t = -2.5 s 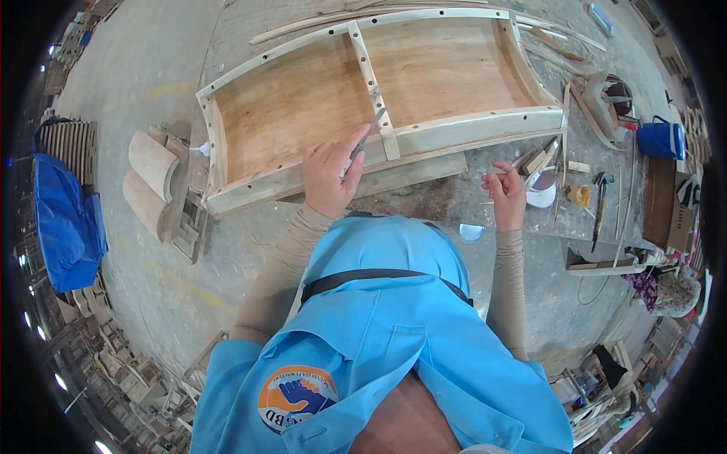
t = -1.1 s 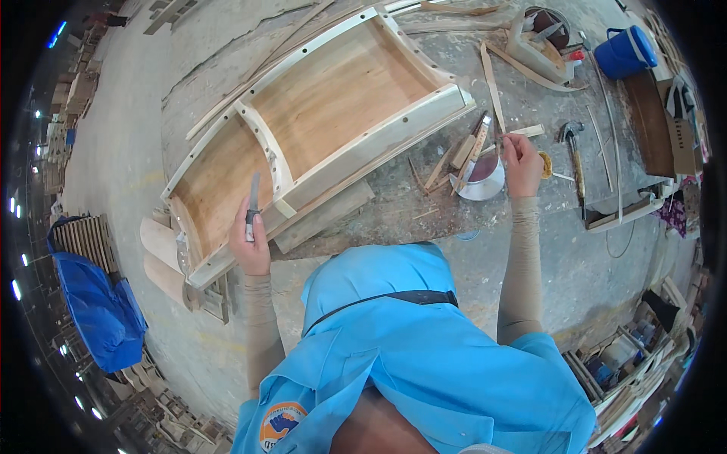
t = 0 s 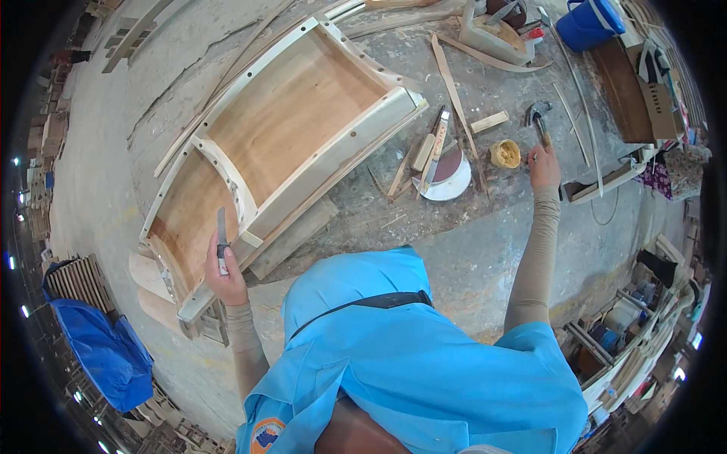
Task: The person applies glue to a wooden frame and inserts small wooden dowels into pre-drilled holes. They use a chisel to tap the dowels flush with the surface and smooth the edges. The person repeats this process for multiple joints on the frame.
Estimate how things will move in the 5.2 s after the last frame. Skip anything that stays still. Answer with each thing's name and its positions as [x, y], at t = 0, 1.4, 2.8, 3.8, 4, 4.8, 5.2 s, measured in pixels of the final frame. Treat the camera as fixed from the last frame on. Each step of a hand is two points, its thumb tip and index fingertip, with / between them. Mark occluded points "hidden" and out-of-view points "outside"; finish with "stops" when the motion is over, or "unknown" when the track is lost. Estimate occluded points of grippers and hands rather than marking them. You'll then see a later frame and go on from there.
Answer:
flat-bladed knife (chisel) with dark handle: [222, 242] [221, 241] [228, 239] [290, 204] [293, 203] [302, 205] [307, 203]
small thin wood sliver: hidden [546, 139] [370, 169] [314, 213] [316, 212] [326, 210] [326, 214]
left hand: [225, 249]/[214, 231] [225, 247]/[214, 229] [236, 243]/[221, 229] [312, 223]/[306, 212] [314, 222]/[309, 212] [319, 224]/[316, 217] [321, 227]/[318, 221]
right hand: [532, 157]/[534, 155] [540, 139]/[542, 131] [383, 170]/[380, 163] [317, 209]/[319, 209] [320, 209]/[322, 209] [333, 204]/[331, 199] [336, 213]/[333, 206]

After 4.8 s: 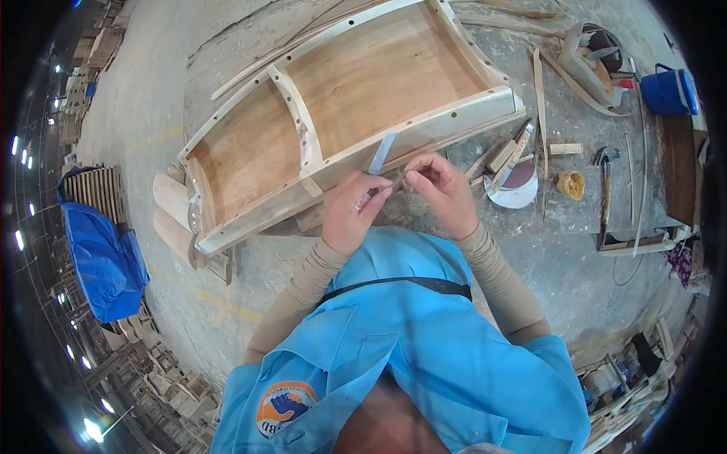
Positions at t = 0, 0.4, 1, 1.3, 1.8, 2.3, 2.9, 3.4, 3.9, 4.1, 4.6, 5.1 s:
flat-bladed knife (chisel) with dark handle: [375, 168] [379, 167] [320, 144] [311, 140] [315, 137] stops
small thin wood sliver: [399, 180] [398, 184] [451, 151] [452, 148] [451, 145] [455, 142] [458, 136] [455, 136] stops
left hand: [387, 193]/[386, 185] [386, 196]/[385, 189] [334, 165]/[337, 159] [326, 160]/[329, 152] [328, 156]/[332, 147] [328, 154]/[333, 145] [329, 155]/[335, 144] stops
right hand: [409, 176]/[407, 171] [409, 187]/[408, 179] [461, 155]/[463, 148] [465, 151]/[467, 144] [464, 149]/[465, 140] [468, 146]/[467, 137] [470, 138]/[469, 129] [469, 138]/[468, 130] [464, 137]/[465, 130] stops

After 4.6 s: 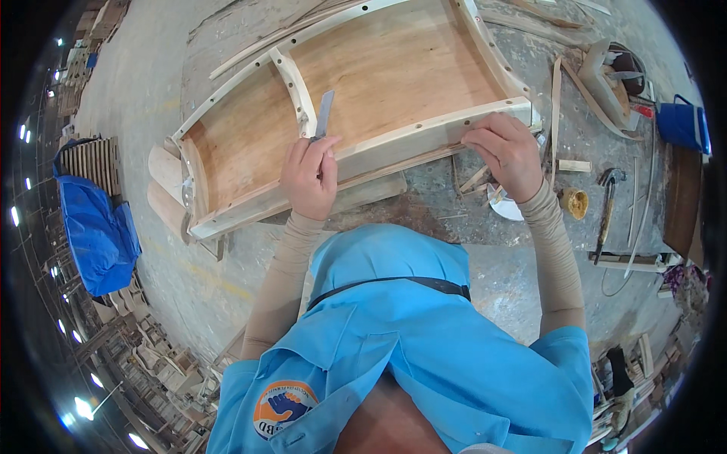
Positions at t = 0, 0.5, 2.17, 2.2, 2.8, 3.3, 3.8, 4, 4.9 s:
flat-bladed knife (chisel) with dark handle: [321, 131] [321, 132] [323, 133] [323, 133] [323, 133] [322, 131] [322, 128] [322, 127] [436, 117]
left hand: [328, 152]/[337, 139] [327, 153]/[337, 141] [325, 154]/[336, 142] [325, 154]/[335, 143] [325, 153]/[336, 142] [325, 152]/[336, 141] [330, 149]/[338, 138] [330, 149]/[339, 138] [439, 152]/[444, 141]

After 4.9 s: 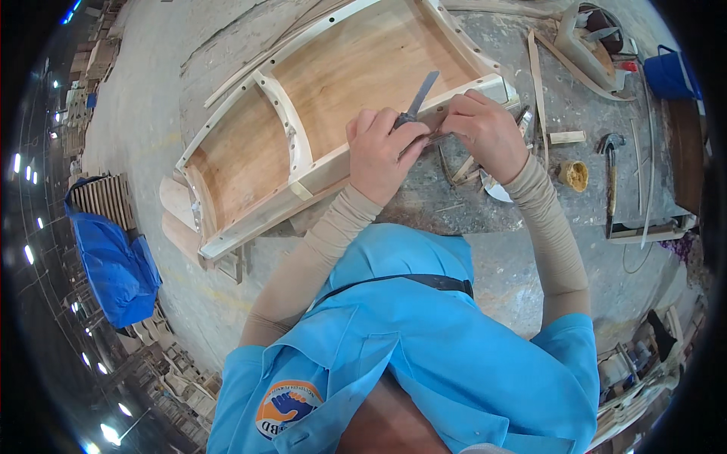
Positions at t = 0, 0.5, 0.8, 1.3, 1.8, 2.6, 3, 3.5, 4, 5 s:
flat-bladed knife (chisel) with dark handle: [412, 110] [414, 115] [414, 115] [412, 117] [411, 119] [409, 129] [408, 131] [405, 133] [398, 135] [386, 139]
small thin wood sliver: [435, 134] [452, 121] [454, 123] [456, 127] [452, 143] [428, 153] [426, 155] [424, 158] [419, 160] [416, 173]
left hand: [422, 144]/[424, 132] [419, 147]/[424, 136] [418, 147]/[423, 136] [421, 147]/[424, 134] [420, 148]/[423, 138] [418, 158]/[418, 149] [416, 159]/[415, 151] [415, 163]/[414, 153] [408, 165]/[408, 155] [403, 175]/[399, 172]
right hand: [453, 131]/[451, 129] [468, 122]/[464, 114] [472, 125]/[470, 115] [467, 130]/[470, 122] [462, 149]/[463, 139] [434, 159]/[435, 151] [437, 160]/[433, 153] [436, 164]/[430, 154] [433, 164]/[423, 155] [424, 177]/[422, 171]

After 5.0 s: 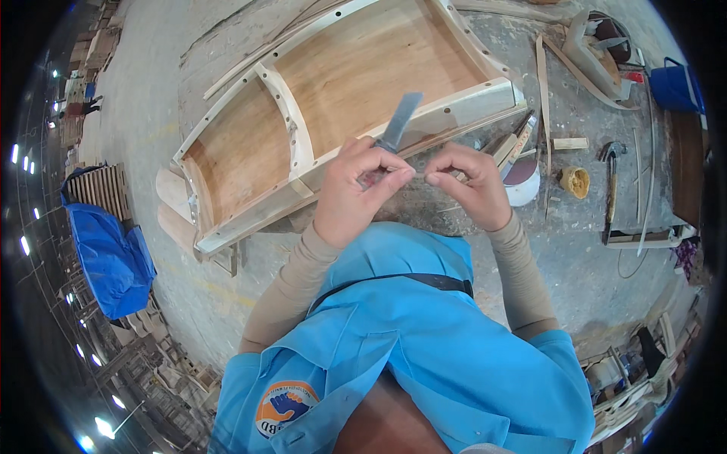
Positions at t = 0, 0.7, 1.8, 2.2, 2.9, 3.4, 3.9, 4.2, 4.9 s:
flat-bladed knife (chisel) with dark handle: [391, 138] [385, 160] [331, 133] [335, 133] [336, 134] [413, 95] [400, 92] stops
small thin wood sliver: [420, 175] [412, 195] [452, 133] [446, 136] [444, 138] [446, 138] [439, 137] [462, 134] [445, 133]
left hand: [407, 177]/[403, 173] [405, 201]/[400, 193] [342, 152]/[349, 138] [342, 153]/[351, 139] [344, 154]/[353, 138] [431, 141]/[428, 105] [424, 140]/[421, 107] stops
right hand: [428, 178]/[426, 173] [416, 203]/[416, 193] [468, 133]/[464, 124] [462, 139]/[460, 130] [465, 143]/[459, 135] [460, 140]/[459, 135] [453, 139]/[455, 132] [471, 143]/[474, 131] [454, 136]/[458, 128]

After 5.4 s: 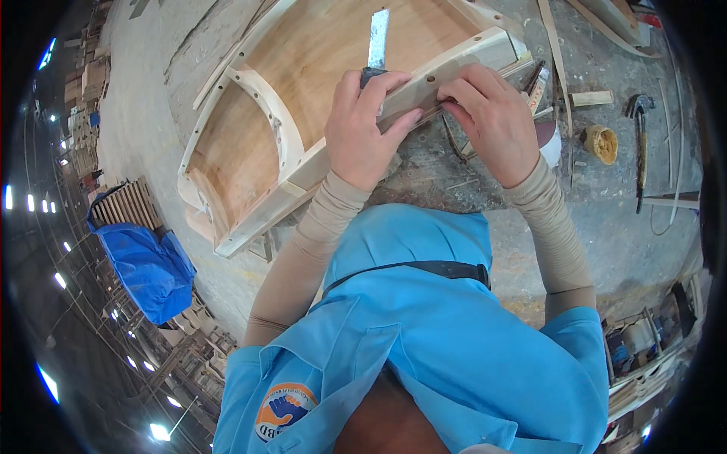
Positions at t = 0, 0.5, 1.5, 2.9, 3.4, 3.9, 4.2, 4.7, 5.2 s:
flat-bladed knife (chisel) with dark handle: [375, 66] [375, 66] [377, 66] [376, 66] [377, 68] [377, 67] [377, 68] [377, 68] [354, 82]
left hand: [414, 117]/[404, 81] [416, 116]/[403, 79] [415, 116]/[405, 79] [416, 114]/[404, 78] [416, 114]/[405, 79] [416, 113]/[406, 78] [415, 115]/[405, 78] [416, 115]/[405, 79] [396, 120]/[389, 94]

